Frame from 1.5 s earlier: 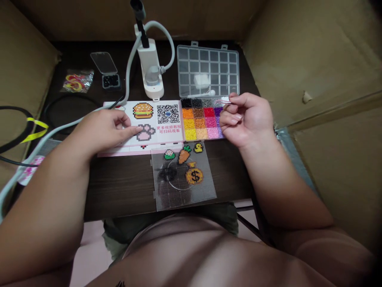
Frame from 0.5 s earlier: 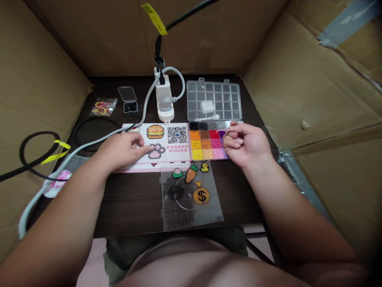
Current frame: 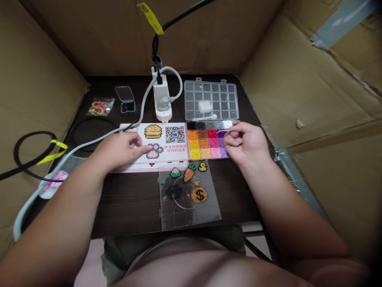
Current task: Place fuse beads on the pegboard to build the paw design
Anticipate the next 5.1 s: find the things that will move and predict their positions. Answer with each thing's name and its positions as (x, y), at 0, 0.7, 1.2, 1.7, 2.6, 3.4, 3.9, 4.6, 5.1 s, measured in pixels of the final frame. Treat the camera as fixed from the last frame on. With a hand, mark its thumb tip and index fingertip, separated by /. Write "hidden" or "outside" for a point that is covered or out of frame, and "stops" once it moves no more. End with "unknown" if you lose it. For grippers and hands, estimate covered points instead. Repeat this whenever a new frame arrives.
pink tweezers: (233, 132) (234, 131) (233, 132) (231, 132) (232, 131) (222, 130) (228, 131) (223, 132) (221, 134)
right hand: (230, 129)/(239, 123) (231, 129)/(242, 125) (230, 129)/(241, 125) (227, 129)/(237, 125) (228, 130)/(237, 124) (222, 129)/(230, 123) (228, 129)/(236, 126) (223, 128)/(229, 126) (220, 131)/(228, 127)

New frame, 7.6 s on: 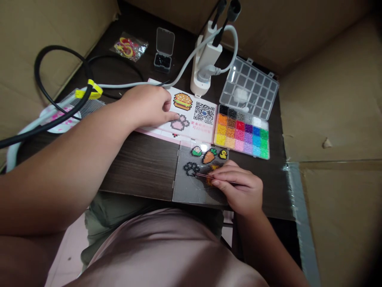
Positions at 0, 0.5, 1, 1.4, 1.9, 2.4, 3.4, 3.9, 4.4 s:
pink tweezers: (221, 179) (220, 180) (220, 179) (220, 180) (221, 181) (221, 181) (271, 161) (284, 124) (278, 124)
left hand: (178, 117)/(165, 112) (178, 117)/(166, 110) (178, 117)/(166, 111) (179, 118)/(167, 111) (179, 118)/(166, 113) (178, 117)/(166, 111) (175, 115)/(163, 114) (173, 108)/(162, 114) (170, 113)/(159, 114)
right hand: (209, 178)/(209, 180) (209, 178)/(209, 181) (208, 178)/(208, 180) (208, 177)/(209, 180) (210, 179)/(210, 182) (210, 179)/(210, 182) (259, 157)/(264, 158) (273, 111)/(272, 116) (265, 115)/(262, 117)

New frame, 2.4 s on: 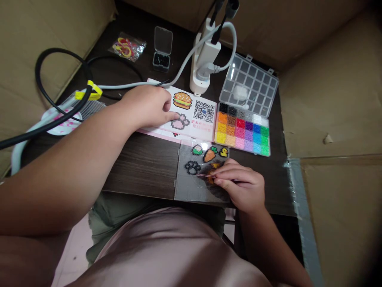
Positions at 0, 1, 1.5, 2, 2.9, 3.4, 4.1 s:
pink tweezers: (223, 179) (272, 159) (284, 121) (278, 121) (278, 133) (295, 127) (271, 153)
left hand: (178, 117)/(166, 110) (175, 114)/(163, 114) (172, 107)/(162, 113) (170, 112)/(159, 114) (171, 111)/(158, 114) (172, 113)/(161, 113) (174, 112)/(160, 113)
right hand: (211, 177)/(212, 181) (259, 155)/(264, 155) (273, 108)/(273, 113) (265, 112)/(262, 114) (262, 124)/(261, 133) (280, 117)/(284, 117) (261, 145)/(256, 146)

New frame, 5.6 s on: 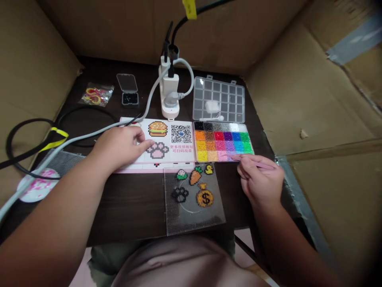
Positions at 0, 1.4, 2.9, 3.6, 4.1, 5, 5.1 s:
pink tweezers: (251, 162) (195, 200) (257, 167) (252, 163) stops
right hand: (239, 156)/(241, 157) (188, 202)/(182, 207) (242, 159)/(242, 159) (239, 158)/(239, 159) (239, 158)/(239, 159) (241, 156)/(243, 157) (239, 159)/(241, 160)

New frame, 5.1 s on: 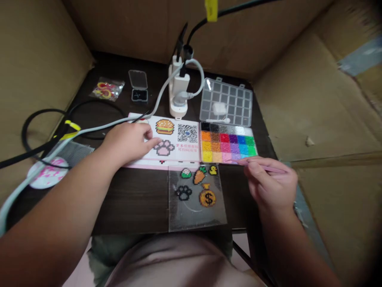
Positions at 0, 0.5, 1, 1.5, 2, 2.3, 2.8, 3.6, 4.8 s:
pink tweezers: (258, 166) (202, 193) (202, 194) (201, 193) (201, 193) (201, 192) (268, 163) (256, 165) (203, 193)
right hand: (245, 161)/(247, 162) (192, 193)/(188, 198) (192, 195)/(187, 200) (191, 194)/(187, 199) (191, 194)/(188, 199) (192, 194)/(189, 198) (256, 155)/(254, 158) (244, 159)/(241, 162) (194, 192)/(190, 198)

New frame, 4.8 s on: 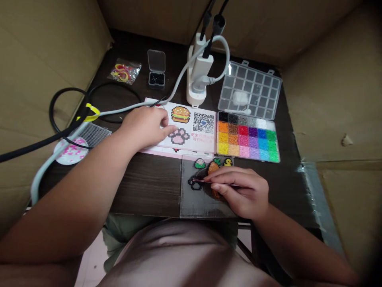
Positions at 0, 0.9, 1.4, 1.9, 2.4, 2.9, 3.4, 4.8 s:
pink tweezers: (221, 183) (218, 183) (218, 183) (218, 184) (218, 184) (218, 184) (218, 184) (282, 161)
right hand: (210, 182)/(207, 187) (206, 184)/(202, 187) (207, 183)/(204, 186) (206, 183)/(203, 187) (206, 183)/(203, 188) (206, 184)/(203, 188) (206, 184)/(203, 187) (264, 154)/(262, 157)

